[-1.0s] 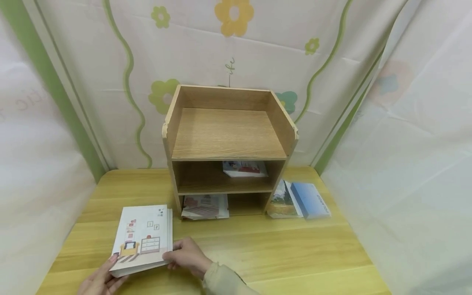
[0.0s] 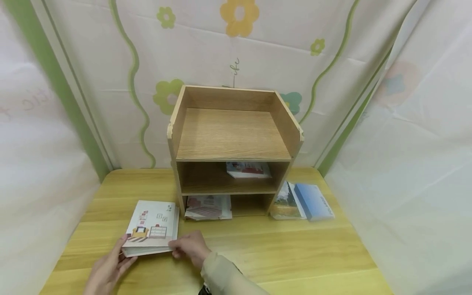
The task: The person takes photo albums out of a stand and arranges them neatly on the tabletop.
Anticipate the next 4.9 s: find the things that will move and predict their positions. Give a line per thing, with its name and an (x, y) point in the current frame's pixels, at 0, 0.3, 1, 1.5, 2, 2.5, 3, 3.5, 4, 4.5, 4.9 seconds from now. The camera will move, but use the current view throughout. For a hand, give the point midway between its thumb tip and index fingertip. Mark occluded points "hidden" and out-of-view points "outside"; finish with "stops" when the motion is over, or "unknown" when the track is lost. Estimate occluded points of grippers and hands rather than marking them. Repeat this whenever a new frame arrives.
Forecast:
stack of white albums with yellow armchair cover: (153, 226) (153, 221) (156, 213) (157, 209) (157, 206) stops
left hand: (124, 243) (123, 237) (126, 230) (127, 227) (129, 227) (130, 226) (134, 225) (135, 225) (142, 228) (155, 233) (161, 234)
right hand: (168, 248) (167, 243) (170, 232) (171, 228) (174, 226) (175, 225) unknown

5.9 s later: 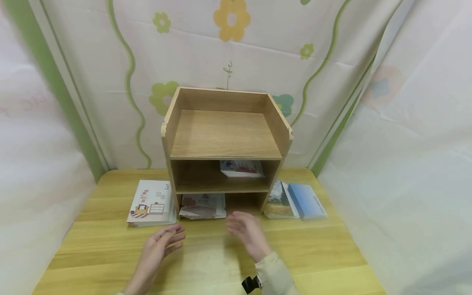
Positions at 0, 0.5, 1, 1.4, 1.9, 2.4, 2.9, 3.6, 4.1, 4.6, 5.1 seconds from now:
left hand: (175, 229) (179, 223) (192, 208) (198, 188) (201, 178) (208, 172) (216, 170) (223, 169) (224, 168) (217, 170) (219, 169)
right hand: (233, 217) (248, 199) (258, 187) (260, 183) (258, 182) (257, 180) (255, 179) (254, 179) (254, 180) (257, 181) (260, 180)

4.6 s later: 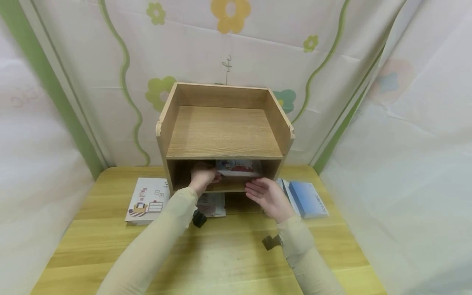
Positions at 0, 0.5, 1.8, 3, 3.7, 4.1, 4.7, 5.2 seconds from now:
stack of white albums with blue tent cover: (238, 167) (238, 167) (228, 170) stops
left hand: (216, 169) (218, 168) (203, 167) (201, 161) (204, 163) (203, 163) (207, 169) (208, 171)
right hand: (256, 181) (260, 180) (257, 181) (246, 177) stops

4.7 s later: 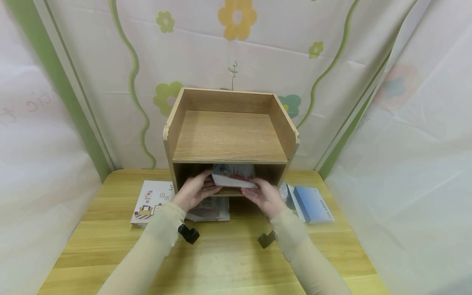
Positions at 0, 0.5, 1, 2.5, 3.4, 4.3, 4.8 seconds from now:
stack of white albums with blue tent cover: (234, 174) (234, 175) (234, 175) (232, 180) (234, 181) (234, 185) (234, 185)
left hand: (212, 172) (213, 175) (212, 176) (212, 187) (216, 191) (216, 196) (215, 198)
right hand: (249, 181) (250, 182) (250, 184) (249, 192) (250, 194) (252, 199) (251, 202)

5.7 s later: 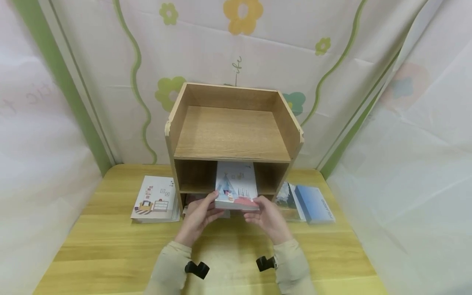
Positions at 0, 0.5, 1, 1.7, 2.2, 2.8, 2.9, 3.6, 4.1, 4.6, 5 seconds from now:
stack of white albums with blue tent cover: (236, 184) (236, 186) (236, 186) (235, 187) (234, 189) (231, 191) (229, 191) (226, 197) (224, 198) (222, 203) (218, 206)
left hand: (218, 197) (218, 198) (218, 200) (217, 202) (214, 206) (211, 210) (209, 210) (205, 217) (202, 219) (200, 225) (196, 229)
right hand: (252, 202) (252, 203) (253, 206) (252, 209) (250, 213) (247, 218) (246, 219) (243, 226) (241, 225) (240, 228) (238, 232)

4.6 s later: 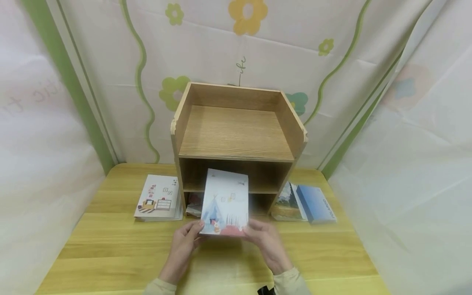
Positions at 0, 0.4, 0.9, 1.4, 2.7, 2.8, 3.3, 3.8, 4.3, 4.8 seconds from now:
stack of white albums with blue tent cover: (225, 202) (221, 205) (218, 210) (213, 218) (202, 238) (201, 239) (195, 246) (190, 244) (185, 244) (185, 244)
left hand: (203, 223) (200, 227) (195, 233) (190, 238) (180, 259) (179, 261) (172, 270) (168, 266) (163, 266) (163, 266)
right hand: (243, 227) (241, 231) (236, 236) (229, 245) (218, 266) (217, 268) (212, 274) (206, 274) stops

